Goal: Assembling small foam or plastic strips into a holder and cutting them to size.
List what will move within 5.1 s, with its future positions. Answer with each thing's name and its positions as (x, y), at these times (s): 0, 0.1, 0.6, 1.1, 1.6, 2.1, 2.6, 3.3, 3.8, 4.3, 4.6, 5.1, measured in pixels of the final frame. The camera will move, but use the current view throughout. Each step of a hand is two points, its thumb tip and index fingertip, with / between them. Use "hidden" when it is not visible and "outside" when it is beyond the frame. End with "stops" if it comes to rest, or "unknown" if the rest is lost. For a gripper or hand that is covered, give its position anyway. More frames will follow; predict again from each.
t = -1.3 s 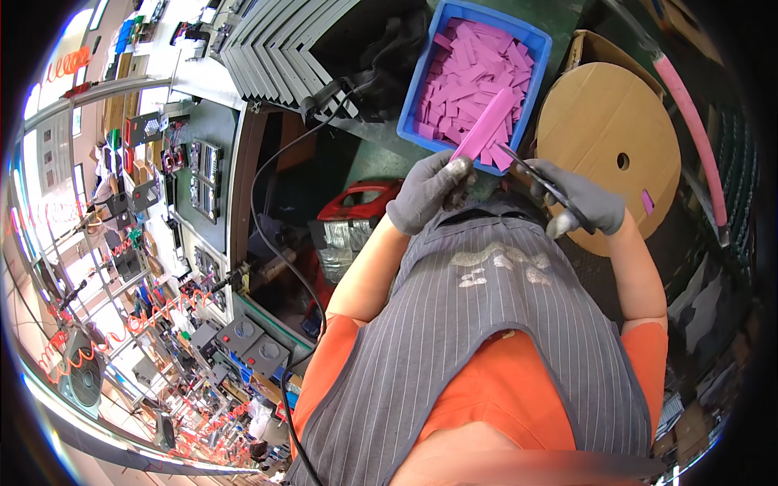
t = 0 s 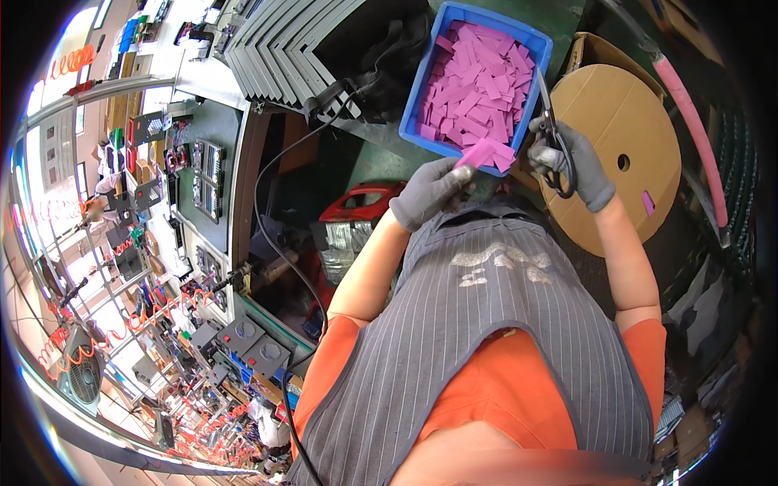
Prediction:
black-handled scissors: (553, 131) (536, 128) (552, 110) (537, 176) (532, 172) (551, 138) (550, 103) (535, 165) (528, 158) (544, 116) (527, 112) (559, 132)
bunch of long pink strips: (474, 157) (491, 166) (498, 143) (495, 137) (495, 139) (467, 151) (497, 152) (490, 130) (485, 128) (477, 147) (493, 152) (476, 117)
left hand: (472, 168)/(477, 178) (484, 176)/(488, 186) (479, 172)/(485, 186) (478, 164)/(483, 181) (480, 162)/(485, 179) (465, 159)/(469, 175) (482, 179)/(489, 184) (474, 159)/(479, 170) (472, 153)/(476, 170) (472, 158)/(476, 173) (487, 172)/(494, 175) (464, 148)/(474, 164)
right hand: (537, 151)/(530, 135) (523, 159)/(517, 128) (543, 139)/(528, 100) (534, 224)/(515, 160) (524, 193)/(515, 167) (542, 145)/(535, 141) (529, 139)/(520, 100) (544, 214)/(511, 145) (521, 172)/(514, 158) (532, 134)/(523, 116) (517, 141)/(509, 109) (567, 160)/(544, 117)

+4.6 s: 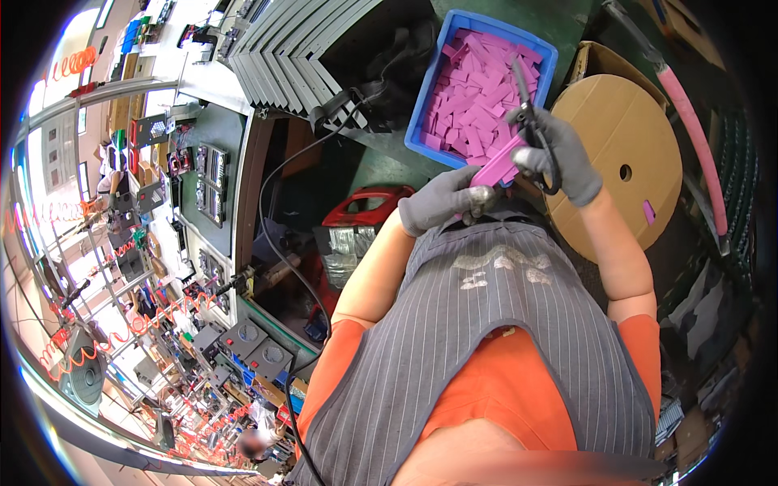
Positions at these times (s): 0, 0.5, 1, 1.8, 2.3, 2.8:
black-handled scissors: (531, 125) (563, 145) (533, 178) (530, 175) (546, 129) (539, 133)
bunch of long pink strips: (497, 164) (481, 129) (494, 140) (493, 142) (472, 163) (495, 166)
left hand: (491, 184)/(498, 186) (469, 160)/(478, 175) (481, 168)/(487, 180) (481, 166)/(485, 180) (480, 178)/(483, 175) (509, 187)/(494, 141)
right hand: (522, 154)/(514, 121) (571, 174)/(548, 129) (531, 216)/(512, 155) (523, 193)/(515, 170) (532, 155)/(524, 124) (518, 161)/(512, 113)

